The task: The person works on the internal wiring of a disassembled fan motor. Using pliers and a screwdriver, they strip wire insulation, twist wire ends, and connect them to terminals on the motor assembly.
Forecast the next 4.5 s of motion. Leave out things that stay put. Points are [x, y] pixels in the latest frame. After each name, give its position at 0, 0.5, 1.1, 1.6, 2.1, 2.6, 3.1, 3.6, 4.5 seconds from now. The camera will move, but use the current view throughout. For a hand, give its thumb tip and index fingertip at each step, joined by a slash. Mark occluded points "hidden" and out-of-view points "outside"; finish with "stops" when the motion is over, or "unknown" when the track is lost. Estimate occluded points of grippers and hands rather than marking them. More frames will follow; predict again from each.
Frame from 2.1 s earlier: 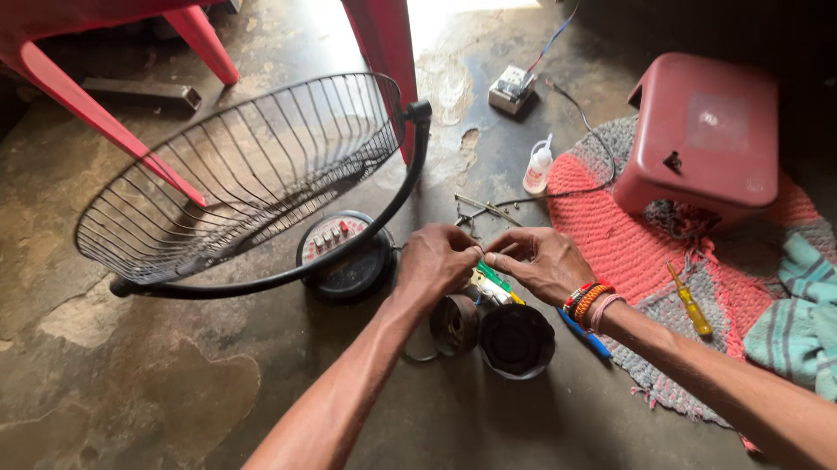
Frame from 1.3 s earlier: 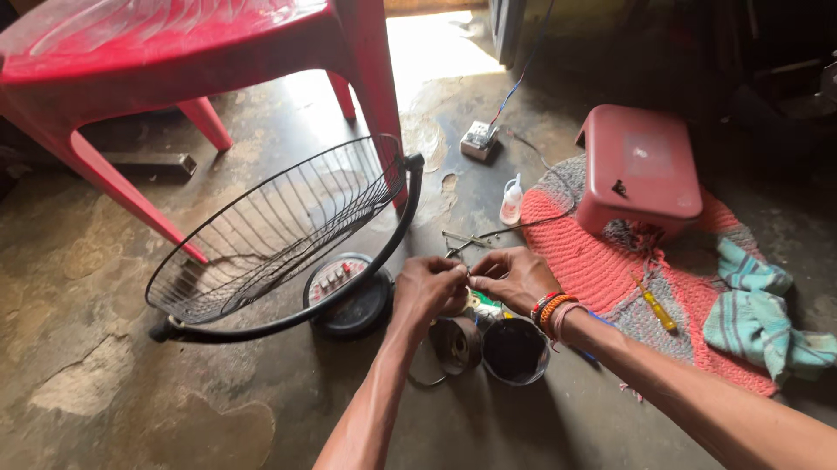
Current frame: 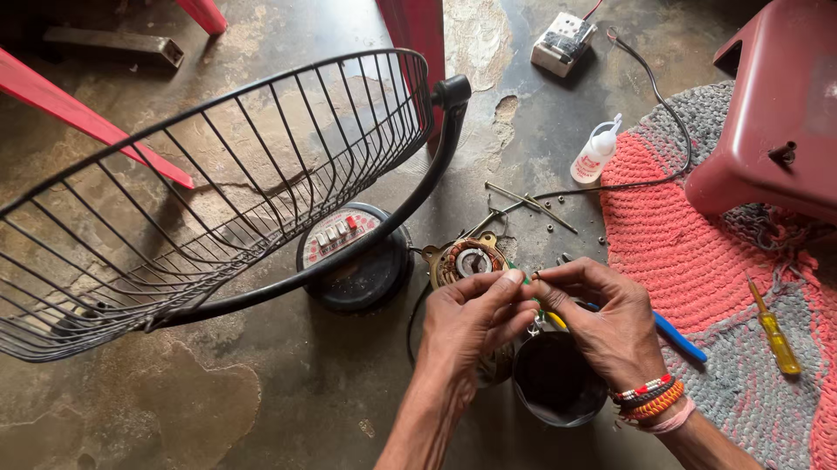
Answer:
short thin black wire: [530, 278] [530, 286] [525, 296] [534, 295] [539, 297] [541, 295] [543, 292] [542, 294] [535, 282]
left hand: [512, 273]/[518, 278] [523, 286]/[522, 281] [519, 288]/[520, 291] [528, 296]/[523, 289] [530, 296]/[531, 289] [532, 295]/[539, 284] [527, 294]/[538, 279] [528, 296]/[536, 282] [531, 289]/[532, 283]
right hand: [536, 291]/[538, 281] [536, 303]/[533, 292] [535, 309]/[531, 295] [546, 305]/[538, 291] [560, 301]/[548, 298] [545, 310]/[531, 308] [564, 296]/[550, 292] [559, 296]/[547, 294] [546, 287]/[542, 275]

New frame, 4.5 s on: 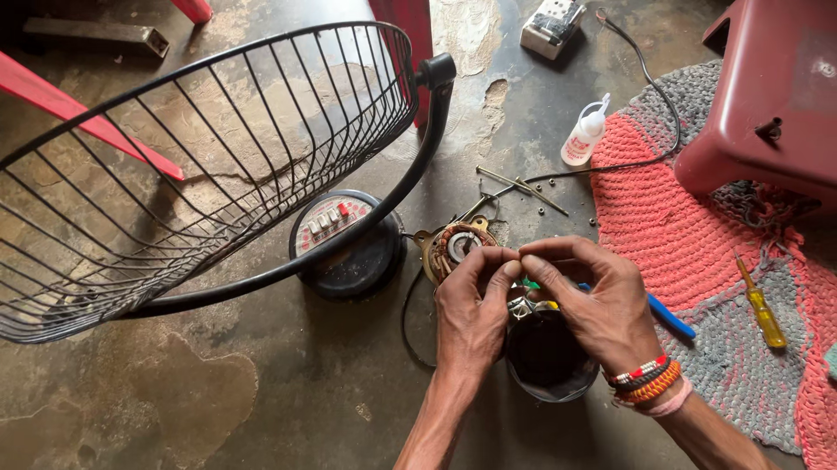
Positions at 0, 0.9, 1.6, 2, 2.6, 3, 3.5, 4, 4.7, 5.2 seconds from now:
blue-handled pliers: [643, 299] [608, 305] [659, 331] [607, 295] [612, 301] [618, 315] [609, 310] [602, 307] stops
short thin black wire: [519, 257] [555, 256] [545, 249] [544, 250] [569, 262] [568, 262] [566, 260] [563, 258] stops
left hand: [515, 264]/[516, 259] [552, 262]/[544, 257] [544, 263]/[540, 257] [546, 260]/[540, 257] [568, 266]/[560, 263] [565, 265]/[558, 261] [562, 265]/[557, 263] [563, 263]/[556, 264] [554, 264]/[549, 262] [550, 267]/[547, 261]
right hand: [530, 262]/[527, 250] [602, 325]/[631, 281] [639, 285]/[593, 248] [595, 295]/[579, 281] [591, 300]/[590, 276] [591, 307]/[585, 275] [591, 305]/[597, 299] [594, 310]/[591, 270] [596, 311]/[599, 262] [595, 314]/[600, 260]

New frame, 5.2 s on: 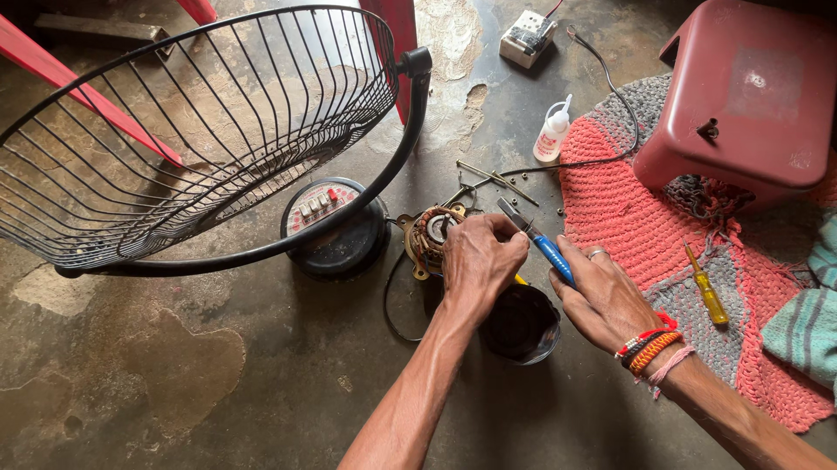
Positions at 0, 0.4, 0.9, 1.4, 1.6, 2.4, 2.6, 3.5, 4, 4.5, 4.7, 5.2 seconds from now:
short thin black wire: [524, 230] [524, 233] [521, 233] [522, 226] [523, 223] [520, 218] [520, 216] [519, 214] [518, 212] [520, 215] [527, 218] [534, 220]
left hand: [516, 235]/[515, 233] [517, 241]/[515, 239] [518, 239]/[511, 243] [518, 232]/[513, 234] [518, 227]/[515, 234] [518, 221]/[514, 224] [518, 221]/[513, 224] [516, 218]/[513, 221] [515, 213]/[512, 223] [515, 216]/[519, 226] [520, 219]/[523, 225] [529, 219]/[530, 219]
right hand: [557, 282]/[562, 236] [563, 290]/[566, 237] [553, 286]/[560, 235] [550, 276]/[555, 237] [545, 273]/[548, 247] [544, 266]/[545, 245] [543, 264]/[546, 249] [542, 263]/[552, 258] [547, 267]/[554, 258] [543, 263]/[557, 217] [542, 222]/[534, 195] [550, 215]/[542, 214]

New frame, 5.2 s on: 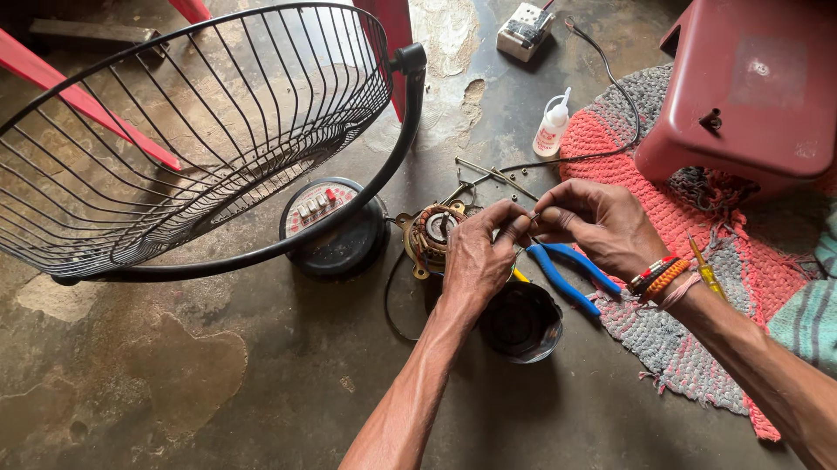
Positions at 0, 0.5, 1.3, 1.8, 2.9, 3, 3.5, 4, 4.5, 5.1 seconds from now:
short thin black wire: [532, 218] [525, 224] [524, 223] [509, 219] [486, 232] [488, 235] [473, 215] [465, 222] [473, 222] [486, 224]
left hand: [527, 218]/[528, 217] [519, 224]/[521, 227] [514, 223]/[516, 222] [508, 223]/[504, 222] [478, 231]/[485, 230] [482, 231]/[490, 225] [465, 199]/[463, 195] [433, 205]/[433, 211] [426, 208]/[430, 213] [481, 219]/[475, 203]
right hand: [548, 213]/[540, 212] [537, 217]/[531, 221] [537, 219]/[528, 222] [521, 230]/[517, 211] [541, 212]/[535, 193] [530, 219]/[527, 202] [489, 243]/[487, 234] [501, 230]/[493, 222] [513, 219]/[502, 209] [509, 229]/[500, 218]

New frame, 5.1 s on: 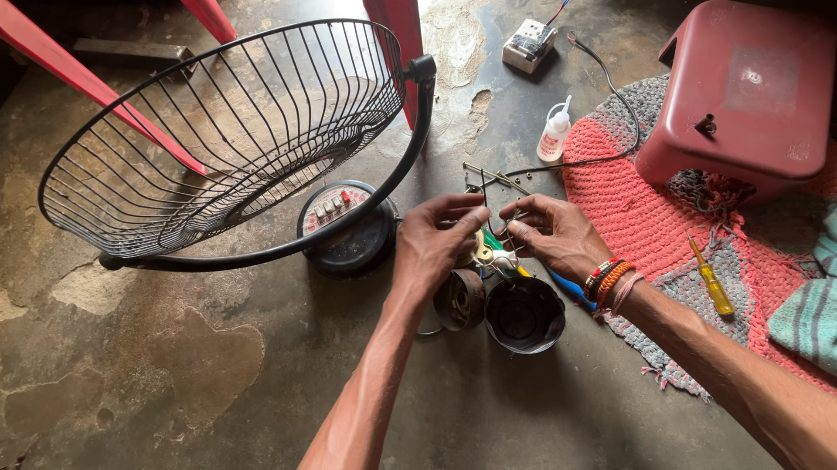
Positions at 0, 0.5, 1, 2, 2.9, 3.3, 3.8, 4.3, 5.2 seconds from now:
blue-handled pliers: [560, 274] [546, 254] [560, 246] [560, 244] stops
short thin black wire: [489, 219] [479, 211] [503, 202] [537, 221] [535, 215] stops
left hand: [484, 213]/[478, 199] [474, 208]/[473, 203] [501, 208]/[502, 204] [533, 225]/[532, 221] [531, 219]/[524, 220] stops
right hand: [512, 225]/[503, 215] [549, 283]/[564, 237] [555, 268]/[556, 263] [561, 271]/[568, 280] [555, 267]/[565, 276] [557, 268]/[564, 273] [553, 268]/[563, 277] [558, 267]/[564, 268] [554, 266]/[567, 265]

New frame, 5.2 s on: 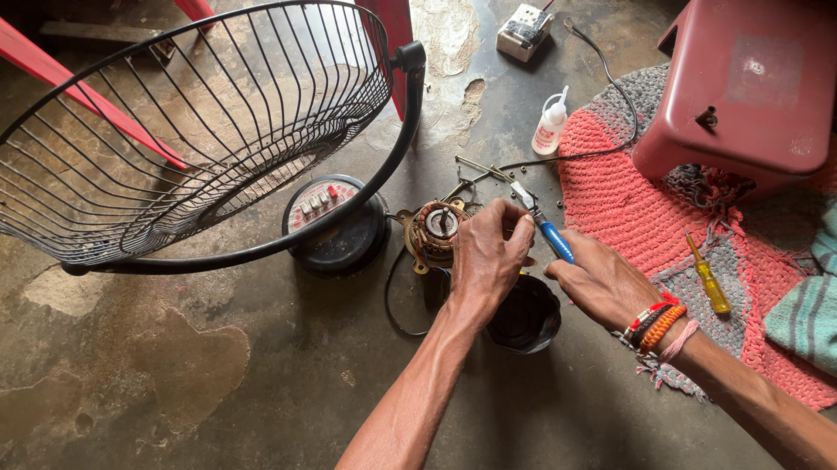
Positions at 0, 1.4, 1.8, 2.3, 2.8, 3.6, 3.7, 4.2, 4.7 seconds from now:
blue-handled pliers: [553, 239] [551, 240] [551, 237] [550, 234] [550, 235] [550, 235] [550, 235] [566, 244] [565, 267]
right hand: [553, 265]/[565, 264] [549, 272]/[561, 264] [547, 269]/[561, 266] [547, 263]/[558, 266] [547, 264]/[560, 259] [547, 263]/[558, 253] [546, 263]/[556, 251] [564, 261]/[568, 231] [552, 203]/[547, 204]

